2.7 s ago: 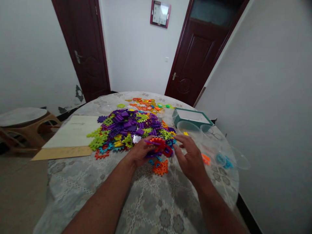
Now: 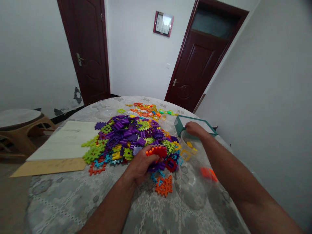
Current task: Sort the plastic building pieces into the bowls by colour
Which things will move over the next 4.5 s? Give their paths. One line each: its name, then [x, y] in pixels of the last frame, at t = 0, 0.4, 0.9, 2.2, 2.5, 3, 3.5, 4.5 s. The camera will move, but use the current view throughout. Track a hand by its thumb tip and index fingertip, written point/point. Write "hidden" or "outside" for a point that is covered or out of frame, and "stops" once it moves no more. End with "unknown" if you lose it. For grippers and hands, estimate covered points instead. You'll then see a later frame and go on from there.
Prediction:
red toothed square tile: [158, 151] [159, 151] [159, 151] [197, 181] stops
orange ridged piece: hidden hidden hidden [166, 157] [167, 162] [169, 163] [192, 156] [219, 176]
left hand: [162, 157]/[161, 150] [162, 158]/[162, 150] [162, 157]/[162, 149] [167, 155]/[166, 152] [169, 158]/[166, 155] [168, 153]/[165, 157] [166, 153]/[162, 153] [163, 148]/[164, 154]

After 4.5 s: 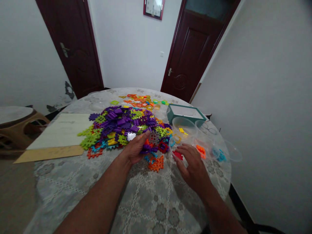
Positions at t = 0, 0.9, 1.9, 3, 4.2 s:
grey lattice piece: [154, 137] [165, 112] hidden hidden hidden
purple lattice piece: hidden [150, 148] [145, 146] [182, 132] hidden
purple ridged piece: hidden hidden hidden [150, 170] [148, 178]
orange ridged piece: hidden [150, 141] [144, 137] [149, 138] [147, 136]
left hand: [152, 131]/[154, 137] [150, 130]/[154, 136] [144, 129]/[149, 132] [150, 135]/[149, 131] [145, 137]/[146, 130]
right hand: [177, 158]/[175, 151] [170, 113]/[169, 112] [148, 149]/[141, 147] [188, 133]/[184, 131] [149, 185]/[144, 178]

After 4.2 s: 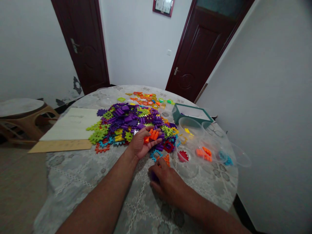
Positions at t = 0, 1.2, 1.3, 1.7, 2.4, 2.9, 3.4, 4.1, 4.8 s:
purple ridged piece: [154, 176] [169, 175] [173, 167] [182, 124] [184, 113] stops
orange ridged piece: [154, 135] [155, 135] [155, 135] [154, 135] [158, 136] [159, 137] [166, 143] [214, 141] [218, 151]
orange ridged piece: [147, 140] [148, 141] [148, 141] [147, 142] [150, 143] [151, 144] [155, 149] [152, 143] [168, 149]
left hand: [152, 135]/[153, 128] [153, 137]/[155, 128] [154, 137]/[155, 128] [154, 138]/[155, 128] [157, 140]/[157, 130] [158, 141]/[159, 130] [162, 148]/[167, 132] [158, 140]/[163, 133] [168, 151]/[171, 136]
right hand: [154, 184]/[149, 176] [170, 180]/[163, 177] [173, 170]/[166, 167] [180, 126]/[178, 124] [184, 161]/[182, 148] [187, 158]/[182, 150] [174, 150]/[170, 139] [215, 145]/[212, 139] [186, 160]/[183, 147]

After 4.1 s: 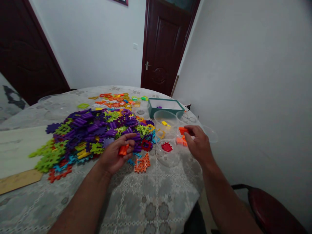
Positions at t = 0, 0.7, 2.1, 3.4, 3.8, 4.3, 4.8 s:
orange ridged piece: [183, 131] [186, 139] hidden hidden hidden hidden hidden
orange ridged piece: [123, 150] [141, 151] hidden hidden hidden hidden hidden
left hand: [130, 145]/[135, 135] [141, 153]/[143, 136] [125, 153]/[126, 141] [118, 167]/[113, 146] [119, 162]/[119, 147] [123, 154]/[125, 146] [121, 155]/[124, 146]
right hand: [186, 133]/[183, 128] [160, 157]/[155, 145] [144, 175]/[140, 167] [120, 152]/[117, 152] [121, 154]/[118, 155] [128, 150]/[126, 143] [130, 149]/[127, 140]

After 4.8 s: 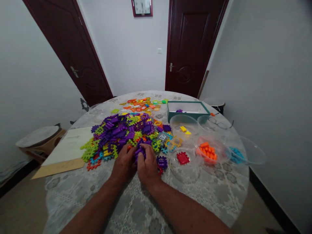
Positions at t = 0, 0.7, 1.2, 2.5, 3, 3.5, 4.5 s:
purple ridged piece: [140, 151] [133, 154] [138, 153] [143, 155] [161, 128] [173, 111] hidden
purple ridged piece: hidden hidden hidden [136, 138] [137, 144] [136, 143] [140, 144]
left hand: [136, 158]/[139, 150] [133, 154]/[133, 147] [133, 155]/[133, 148] [139, 139]/[136, 135] [141, 144]/[138, 140] stops
right hand: [142, 154]/[140, 145] [142, 152]/[139, 144] [137, 156]/[138, 145] [144, 156]/[137, 147] [161, 131]/[160, 128] [175, 107]/[173, 103] [140, 146]/[138, 148]

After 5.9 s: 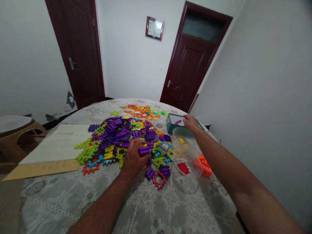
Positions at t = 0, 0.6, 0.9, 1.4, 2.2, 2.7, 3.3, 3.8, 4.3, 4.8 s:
purple ridged piece: [145, 151] [144, 152] [146, 157] [160, 141] [176, 123] hidden hidden hidden hidden hidden
purple ridged piece: hidden hidden hidden hidden hidden [157, 141] [160, 140] [163, 139] [177, 120] hidden
yellow ridged piece: [143, 146] [145, 146] [144, 148] [141, 146] [142, 146] [149, 148] [153, 147] [150, 146] [153, 148] [155, 151]
left hand: [147, 151]/[147, 145] [145, 154]/[148, 145] [147, 153]/[148, 146] [143, 149]/[143, 144] [149, 149]/[146, 143] [152, 153]/[150, 145] [150, 151]/[152, 144] [148, 149]/[150, 146] [151, 149]/[152, 147] [155, 151]/[155, 151]
right hand: [182, 121]/[179, 118] [150, 155]/[144, 153] [153, 156]/[146, 157] [139, 175]/[132, 158] [177, 120]/[174, 117] [155, 147]/[153, 145] [158, 147]/[156, 147] [166, 139]/[165, 139] [178, 118]/[180, 116] [157, 156]/[152, 147]

